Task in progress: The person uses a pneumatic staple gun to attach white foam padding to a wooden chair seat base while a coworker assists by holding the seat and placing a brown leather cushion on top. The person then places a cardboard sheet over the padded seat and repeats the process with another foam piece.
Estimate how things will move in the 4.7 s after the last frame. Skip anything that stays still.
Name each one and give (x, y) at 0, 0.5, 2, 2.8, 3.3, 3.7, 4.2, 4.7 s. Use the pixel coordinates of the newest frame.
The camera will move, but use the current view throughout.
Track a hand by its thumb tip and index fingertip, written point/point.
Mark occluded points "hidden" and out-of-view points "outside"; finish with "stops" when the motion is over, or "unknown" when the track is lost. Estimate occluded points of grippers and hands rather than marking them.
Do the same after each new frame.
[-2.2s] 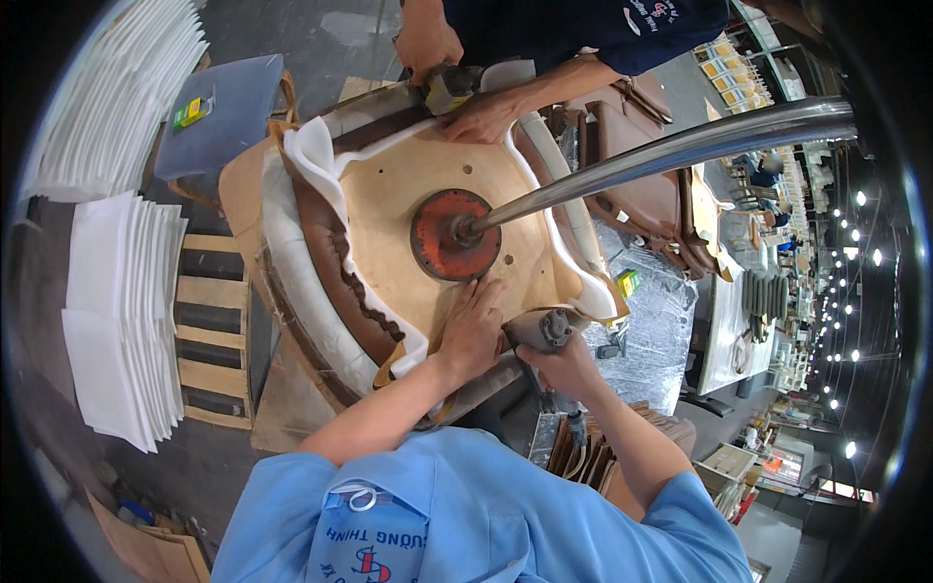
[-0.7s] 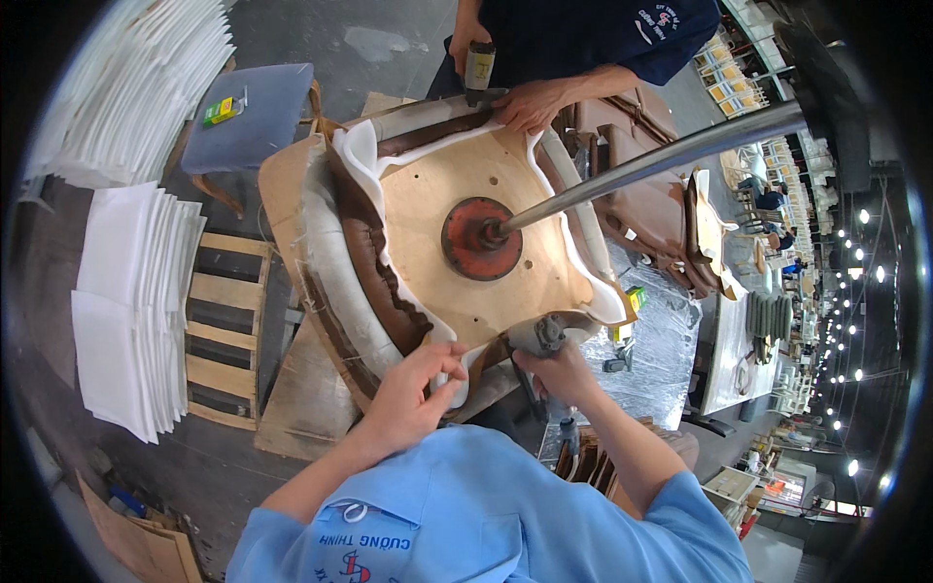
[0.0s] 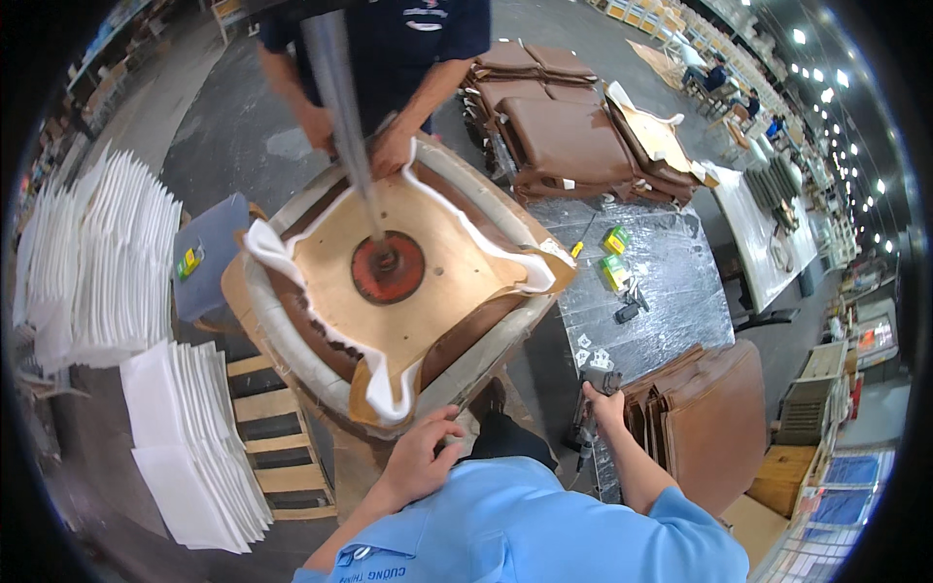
grey pneumatic staple gun: (596, 396) (591, 348) hidden (595, 344) stops
brown leather upholstered seat with plywood base: (394, 277) (394, 277) (390, 277) (381, 274) (405, 273) (599, 133) stops
padded square seat mold: (397, 303) (397, 303) (396, 295) (384, 299) (405, 298) (427, 290) stops
brown leather sheet with tan backing: (707, 423) (707, 423) (707, 423) (707, 423) (707, 423) (707, 423) (707, 423) (737, 428)
left hand: (455, 448)/(456, 433) (446, 430)/(424, 392) (350, 370)/(324, 347) (340, 370)/(312, 343) (335, 373)/(321, 354) (512, 391)/(518, 373) (522, 362)/(530, 326) (518, 364)/(531, 330)
right hand: (580, 380)/(585, 381) (585, 325)/(587, 324) (516, 241)/(532, 233) (549, 246)/(534, 252) (528, 279)/(524, 274) (553, 303)/(551, 294) (687, 377)/(691, 375) (715, 390)/(720, 396)

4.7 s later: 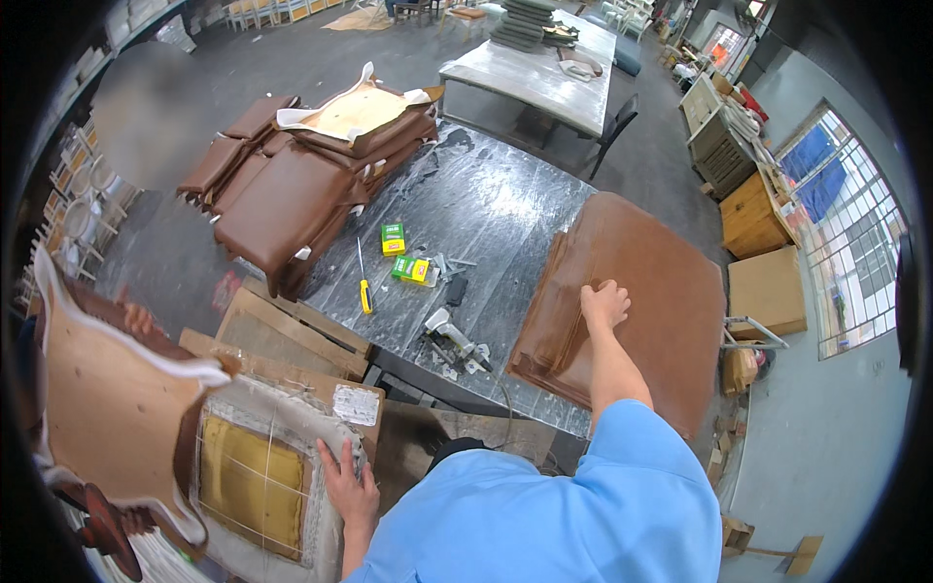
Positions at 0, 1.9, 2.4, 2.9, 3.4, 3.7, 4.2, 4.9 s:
padded square seat mold: (257, 481) (238, 556) (224, 562) (219, 576) outside stops
brown leather sheet with tan backing: (644, 306) hidden (510, 363) (325, 482) outside (310, 553) outside (258, 489)
left hand: (367, 466)/(347, 438) (366, 504)/(326, 492) (359, 535)/(326, 520) (362, 544)/(331, 530) (319, 543)/(293, 522) (279, 539)/(282, 504) outside (172, 546)/(173, 538)

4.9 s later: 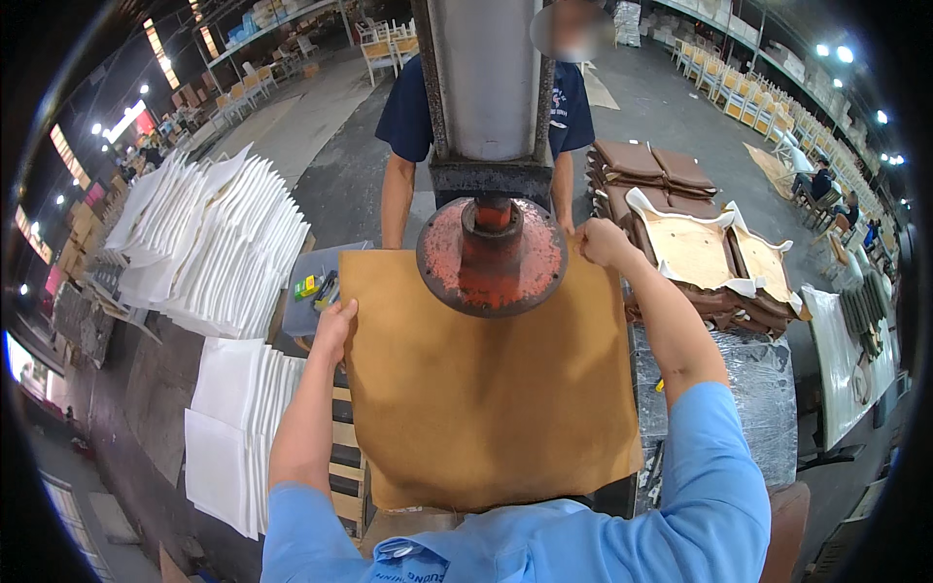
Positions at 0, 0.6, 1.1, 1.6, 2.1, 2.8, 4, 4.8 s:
brown leather sheet with tan backing: (488, 379) (491, 364) (494, 380) (490, 379) (457, 358) stops
left hand: (356, 297)/(364, 295) (380, 440)/(372, 434) (381, 468)/(386, 462) (392, 472)/(393, 474) (404, 478)/(393, 473) (289, 554)/(296, 563) (248, 486)/(236, 472) (228, 485)/(214, 468)
right hand: (576, 244)/(575, 238) (627, 383)/(637, 379) (641, 407)/(639, 412) (630, 408)/(629, 415) (525, 451)/(526, 434) (429, 462)/(439, 453) (327, 510)/(334, 509) (330, 515)/(337, 515)

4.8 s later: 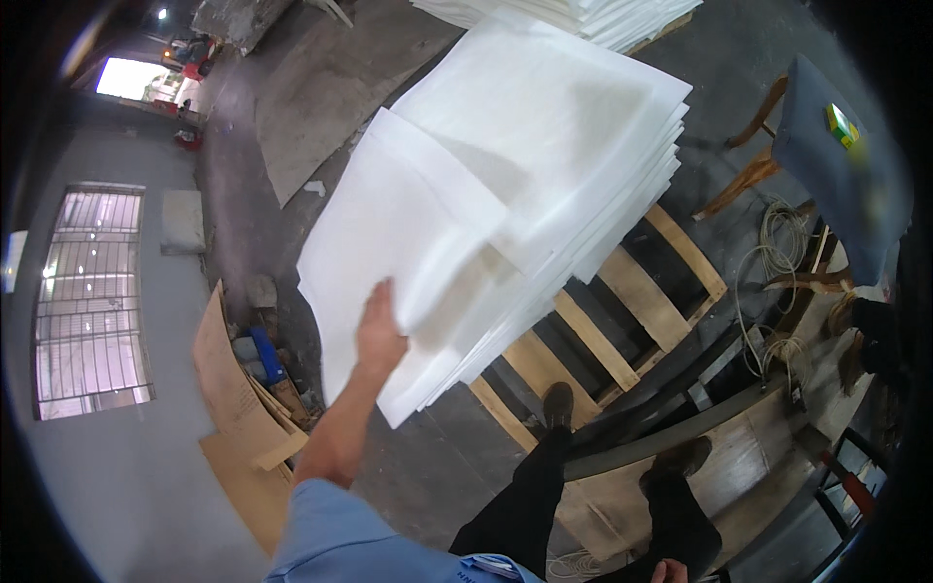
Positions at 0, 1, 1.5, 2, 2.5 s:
plywood seat board with white foam: (394, 248) hidden outside hidden hidden
left hand: (405, 320)/(391, 273) (233, 578)/(200, 543) outside unknown

